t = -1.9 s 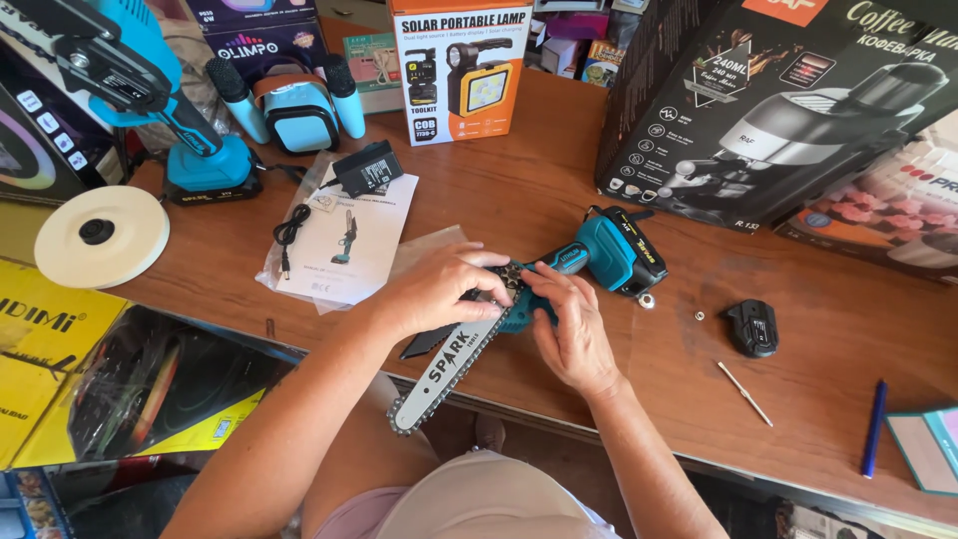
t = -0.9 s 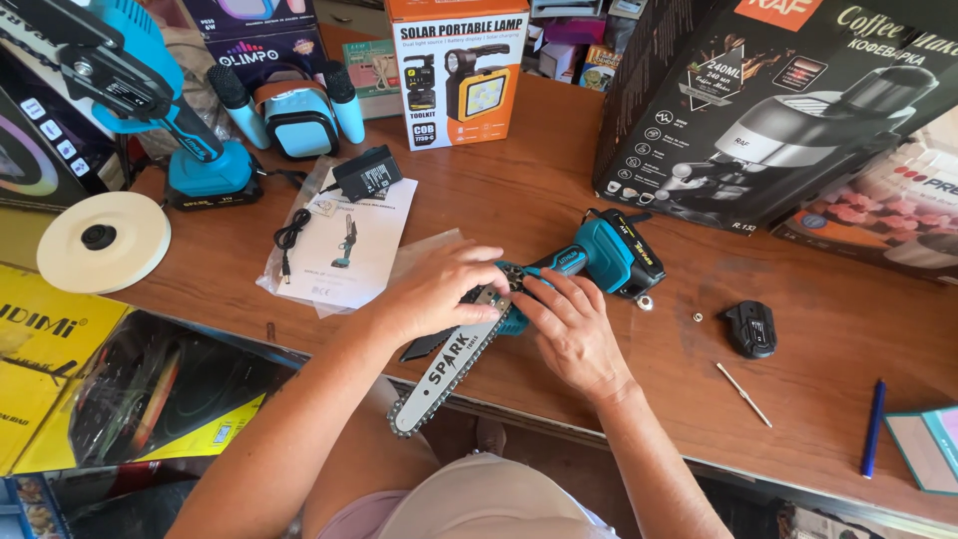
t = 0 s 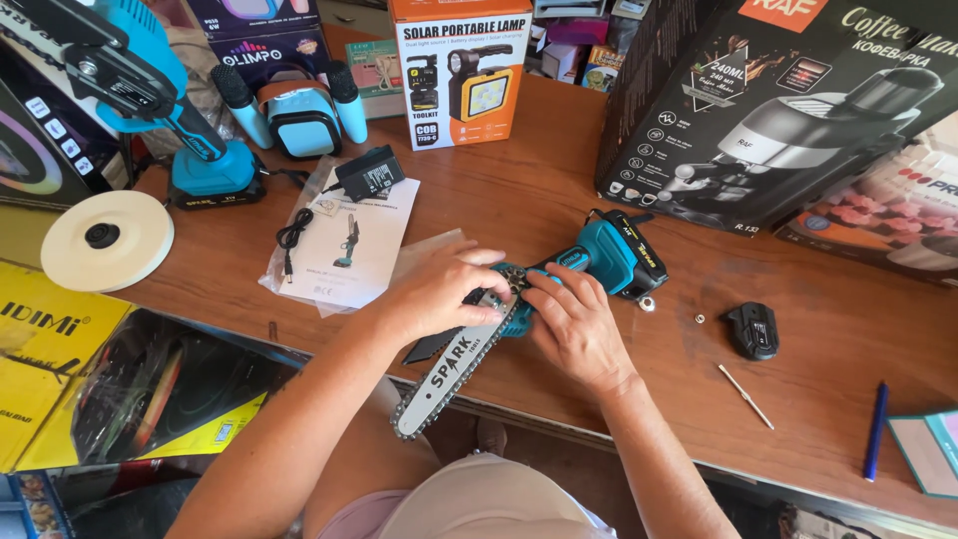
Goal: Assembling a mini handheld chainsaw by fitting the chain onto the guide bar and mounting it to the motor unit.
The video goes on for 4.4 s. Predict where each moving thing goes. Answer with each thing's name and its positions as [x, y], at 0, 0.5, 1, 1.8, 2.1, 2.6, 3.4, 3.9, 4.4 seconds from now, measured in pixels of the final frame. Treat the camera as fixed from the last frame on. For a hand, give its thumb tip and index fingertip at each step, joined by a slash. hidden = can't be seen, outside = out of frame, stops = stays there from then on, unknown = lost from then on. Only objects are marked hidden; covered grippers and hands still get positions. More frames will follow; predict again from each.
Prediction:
SPARK guide bar with saw chain: [454, 359] [455, 358] [457, 359] [452, 365] [454, 367] [451, 364] [474, 380] [513, 380] [543, 369]
left hand: [503, 314]/[504, 301] [504, 315]/[508, 302] [503, 314]/[508, 304] [496, 315]/[505, 299] [502, 319]/[509, 301] [481, 300]/[495, 279] [407, 380]/[400, 360] [414, 372]/[409, 348] [493, 356]/[489, 336]
right hand: [535, 311]/[524, 293] [525, 272]/[516, 260] [524, 265]/[522, 262] [475, 368]/[469, 352] [484, 353]/[476, 343] [480, 344]/[477, 340] [492, 355]/[488, 351] [529, 354]/[526, 349] [561, 344]/[548, 331]

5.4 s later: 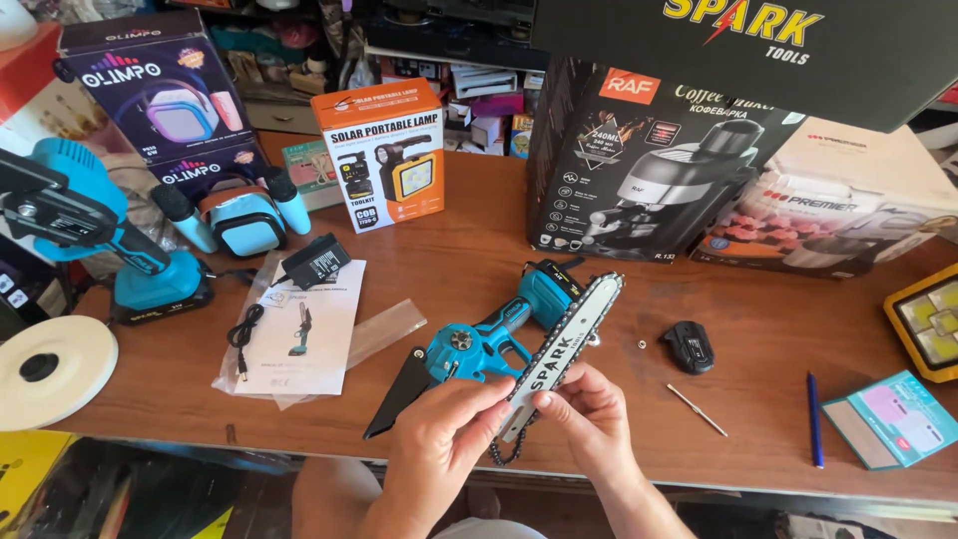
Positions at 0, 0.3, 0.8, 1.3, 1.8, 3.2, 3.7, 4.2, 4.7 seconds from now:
SPARK guide bar with saw chain: [557, 359] [554, 353] [529, 353] [543, 356] [575, 351] [596, 365] [578, 363] [583, 362] [628, 381]
left hand: [504, 408]/[510, 384] [501, 413]/[508, 373] [491, 429]/[484, 381] [499, 432]/[494, 384] [496, 441]/[489, 399] [523, 462]/[515, 423] [511, 457]/[502, 421] [513, 454]/[512, 416] [513, 450]/[533, 452]
right hand: [541, 400]/[548, 393] [540, 392]/[550, 386] [521, 401]/[539, 397] [538, 391]/[539, 380] [572, 376]/[586, 371] [590, 399]/[607, 387] [575, 422]/[581, 399] [578, 446]/[524, 392] [579, 456]/[544, 376]

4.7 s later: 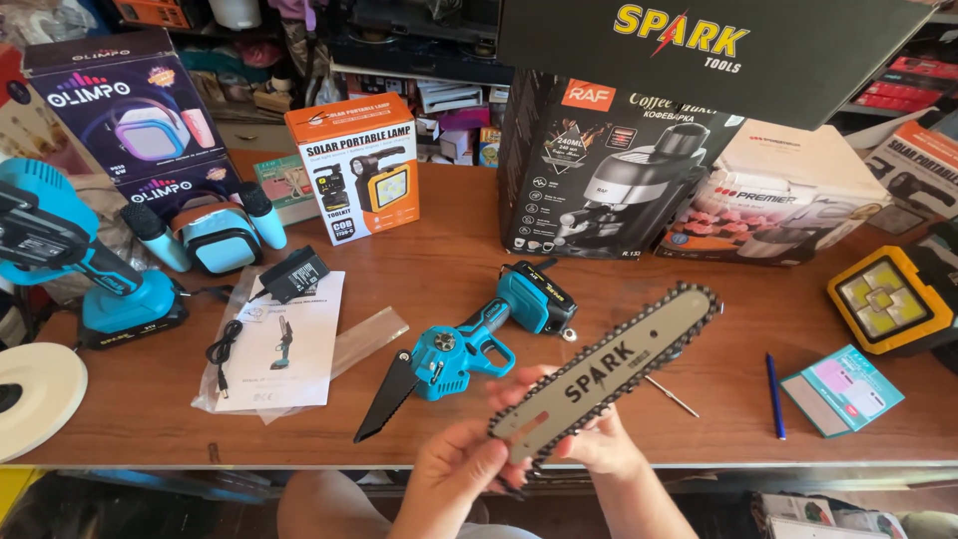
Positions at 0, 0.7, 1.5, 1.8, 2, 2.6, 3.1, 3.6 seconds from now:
SPARK guide bar with saw chain: [603, 371] [630, 363] [529, 369] [435, 424] [425, 415] [408, 424] [411, 418] [418, 418]
left hand: [500, 446]/[519, 447] [495, 452]/[499, 436] [396, 454]/[354, 418] [425, 519]/[386, 431] [425, 477]/[401, 433] [422, 464]/[380, 426] [410, 453]/[384, 417] [430, 440]/[396, 408]
right hand: [563, 443]/[526, 372] [593, 433]/[559, 360] [508, 382]/[500, 328] [466, 376]/[440, 357] [446, 369]/[421, 356] [425, 366]/[401, 365] [429, 366]/[408, 363] [435, 364]/[418, 371]

